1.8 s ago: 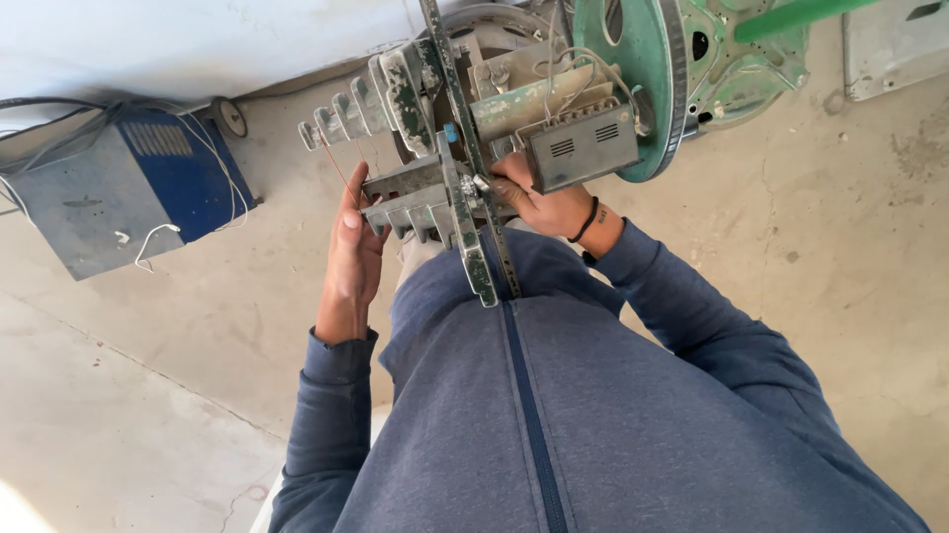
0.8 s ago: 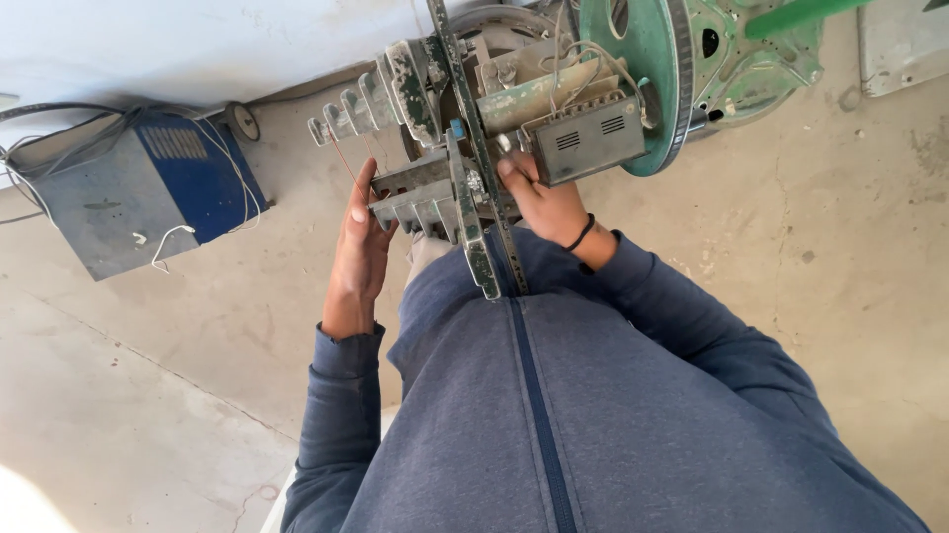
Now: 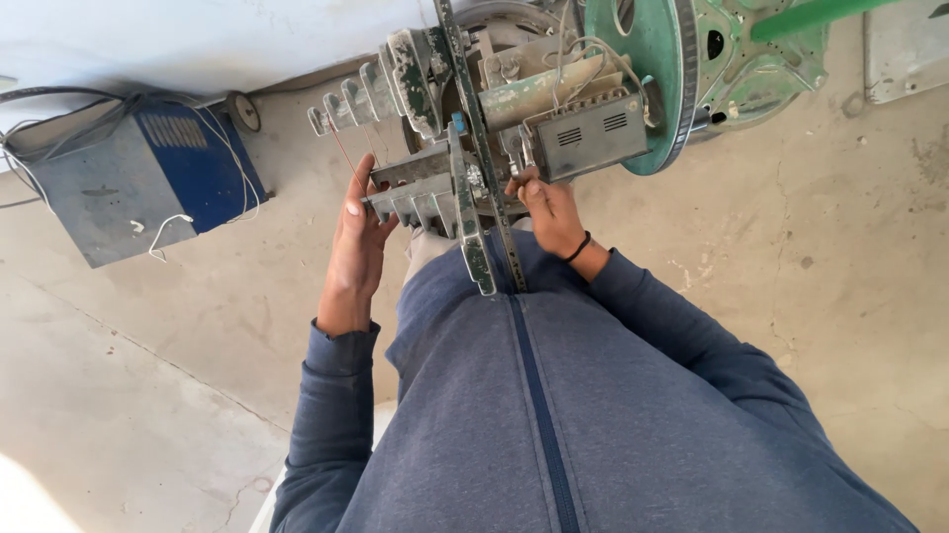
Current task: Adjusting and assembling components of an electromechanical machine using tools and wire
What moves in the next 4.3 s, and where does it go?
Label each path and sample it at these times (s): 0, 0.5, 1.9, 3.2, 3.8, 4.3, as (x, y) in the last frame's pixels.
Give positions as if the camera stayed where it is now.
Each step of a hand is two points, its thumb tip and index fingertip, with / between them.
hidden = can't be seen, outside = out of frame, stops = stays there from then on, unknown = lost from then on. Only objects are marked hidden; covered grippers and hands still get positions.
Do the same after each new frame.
silver combination wrench: (515, 166) (511, 173) hidden (541, 235) hidden hidden
metal coil winding frame with stepped formers: (443, 147) (449, 145) (452, 140) (448, 147) (475, 125) (477, 121)
left hand: (349, 207)/(364, 164) (353, 204)/(364, 161) (355, 175)/(361, 140) (352, 179)/(359, 141) (385, 209)/(378, 200) (380, 209)/(372, 200)
right hand: (534, 178)/(517, 205) (515, 191)/(508, 214) (511, 238)/(535, 237) (503, 233)/(542, 234) (531, 181)/(531, 195) (518, 204)/(531, 220)

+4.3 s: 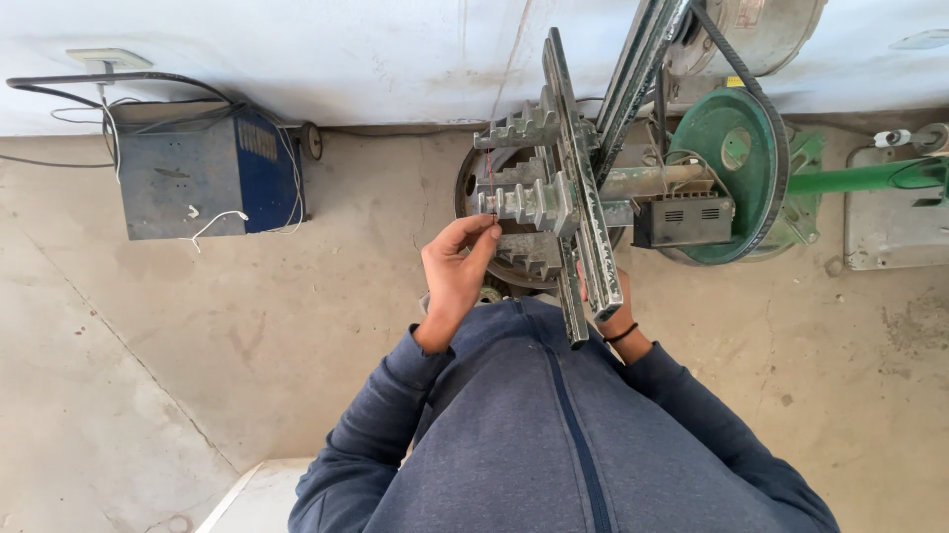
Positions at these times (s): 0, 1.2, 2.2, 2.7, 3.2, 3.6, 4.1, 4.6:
silver combination wrench: hidden (557, 353) outside outside stops
thin copper wire: (491, 178) (478, 226) hidden hidden hidden hidden hidden hidden
left hand: (499, 230)/(494, 221) (468, 262)/(473, 245) outside (390, 508)/(414, 485) (394, 513)/(421, 502) outside outside outside
right hand: (574, 268)/(582, 284) (547, 354)/(550, 352) outside outside outside outside outside outside

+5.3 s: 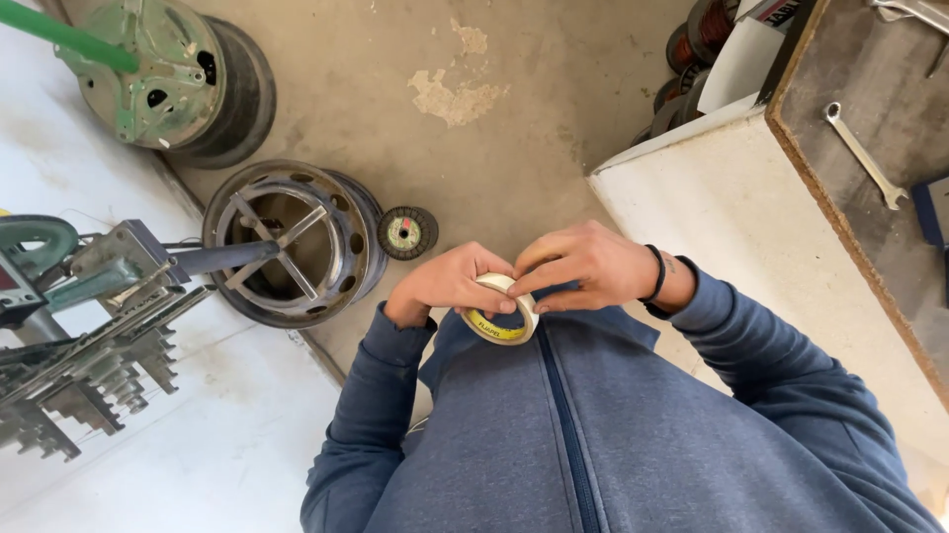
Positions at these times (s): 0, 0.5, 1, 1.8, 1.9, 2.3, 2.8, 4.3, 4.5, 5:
roll of masking tape: (500, 309) (497, 301) (517, 265) (495, 236) (503, 221) (618, 153) outside hidden hidden hidden
strip of masking tape: hidden hidden hidden (533, 262) (541, 254) (670, 193) (928, 138) (421, 514) (321, 510) (25, 434)
left hand: (515, 312)/(514, 307) (513, 302)/(530, 289) (521, 269)/(522, 234) (513, 253)/(489, 254) (519, 245)/(497, 245) (632, 170)/(605, 172) outside outside/(399, 526) outside outside
right hand: (533, 307)/(513, 295) (522, 286)/(516, 283) (542, 251)/(550, 247) (557, 268)/(566, 267) (569, 268)/(578, 268) (711, 217)/(722, 213) outside (446, 488)/(455, 470) (346, 474)/(360, 460) (75, 388)/(87, 375)

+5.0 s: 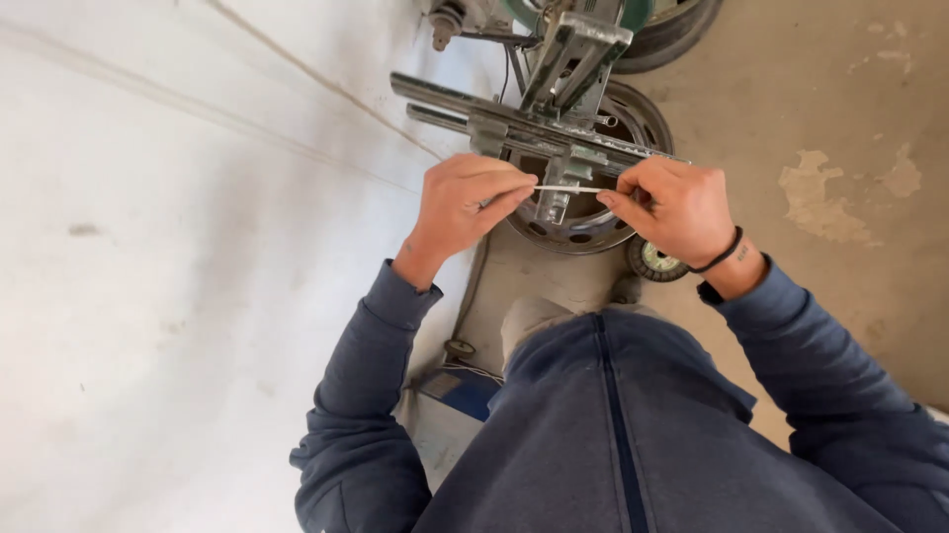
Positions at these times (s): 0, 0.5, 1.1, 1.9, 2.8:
strip of masking tape: (566, 188) (544, 107) (537, 111) (540, 109) (549, 109)
left hand: (528, 182)/(534, 178) (502, 79)/(495, 86) (486, 82)/(470, 90) (487, 80)/(475, 89) (515, 72)/(505, 69)
right hand: (605, 187)/(623, 187) (576, 120)/(597, 124) (570, 118)/(590, 115) (573, 111)/(598, 116) unknown

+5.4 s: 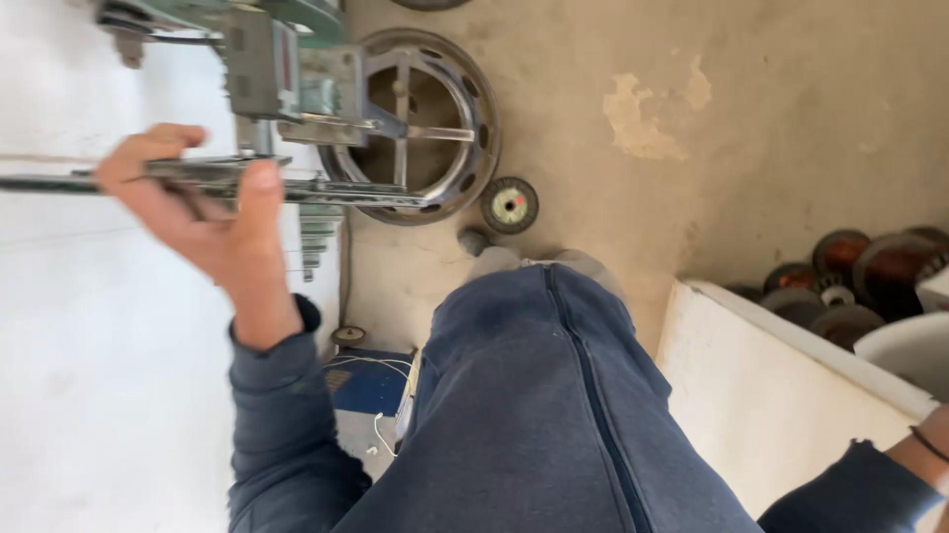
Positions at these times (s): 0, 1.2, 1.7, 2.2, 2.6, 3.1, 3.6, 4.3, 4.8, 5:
silver combination wrench: hidden (325, 132) (326, 158) (325, 142) hidden hidden hidden (310, 123) (289, 102) (283, 108)
strip of masking tape: hidden (331, 168) (337, 160) (322, 150) (241, 156) (235, 153) (238, 157) (260, 156) (308, 157) (309, 160)
metal coil winding frame with stepped formers: (259, 190) (273, 198) (273, 183) (268, 178) (235, 188) (251, 182) (248, 180) (268, 185) (263, 167) (266, 161)
left hand: (266, 162)/(185, 144) (378, 183)/(354, 211) (353, 159)/(353, 177) (349, 154)/(353, 166) (325, 161)/(362, 174) (329, 158)/(366, 168) (330, 159)/(369, 170) (341, 162)/(366, 173) (343, 167)/(341, 168) (336, 166)/(341, 174)

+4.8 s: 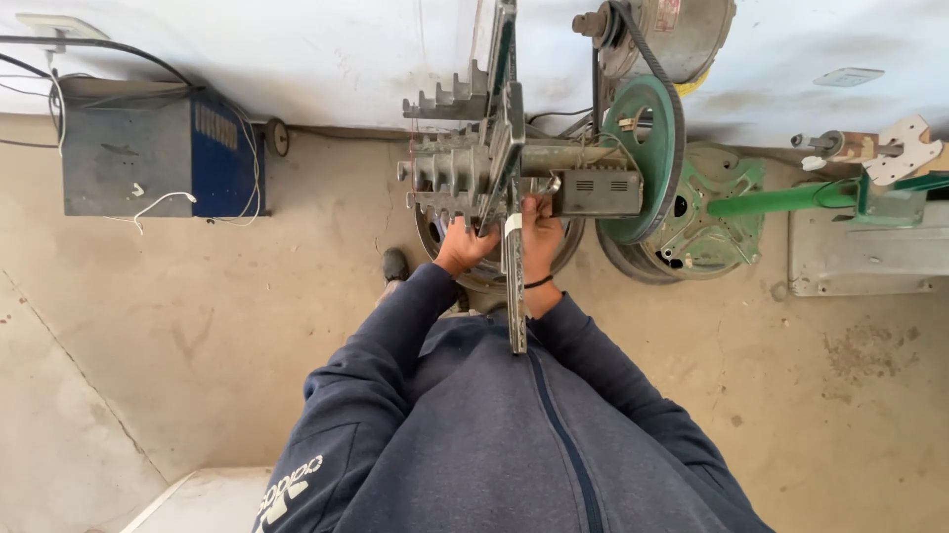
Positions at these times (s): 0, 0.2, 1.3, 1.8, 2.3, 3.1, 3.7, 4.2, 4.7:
silver combination wrench: (550, 190) (550, 196) (529, 293) (456, 319) (452, 300) (449, 312) (496, 335) (640, 128) (564, 304)
strip of masking tape: (513, 224) (512, 227) (501, 148) (501, 148) (501, 148) hidden hidden (509, 141) (511, 214)
metal coil winding frame with stepped formers: (492, 155) (498, 157) (488, 173) (488, 173) (488, 173) (488, 173) (488, 173) (463, 136) (490, 146)
thin copper wire: hidden hidden (399, 151) (350, 152) (253, 144) hidden hidden hidden hidden
left hand: (495, 225)/(495, 227) (495, 219)/(489, 225) (397, 175)/(429, 185) (365, 172)/(382, 187) (262, 169)/(285, 176) (191, 201)/(205, 212) (330, 236)/(339, 239) (323, 220)/(332, 220) (369, 161)/(390, 151)
right hand: (528, 202)/(526, 217) (532, 208)/(530, 206) (514, 300)/(514, 296) (450, 318)/(455, 314) (444, 303)/(451, 301) (437, 315)/(446, 325) (479, 325)/(477, 322) (608, 143)/(595, 103) (524, 299)/(514, 283)

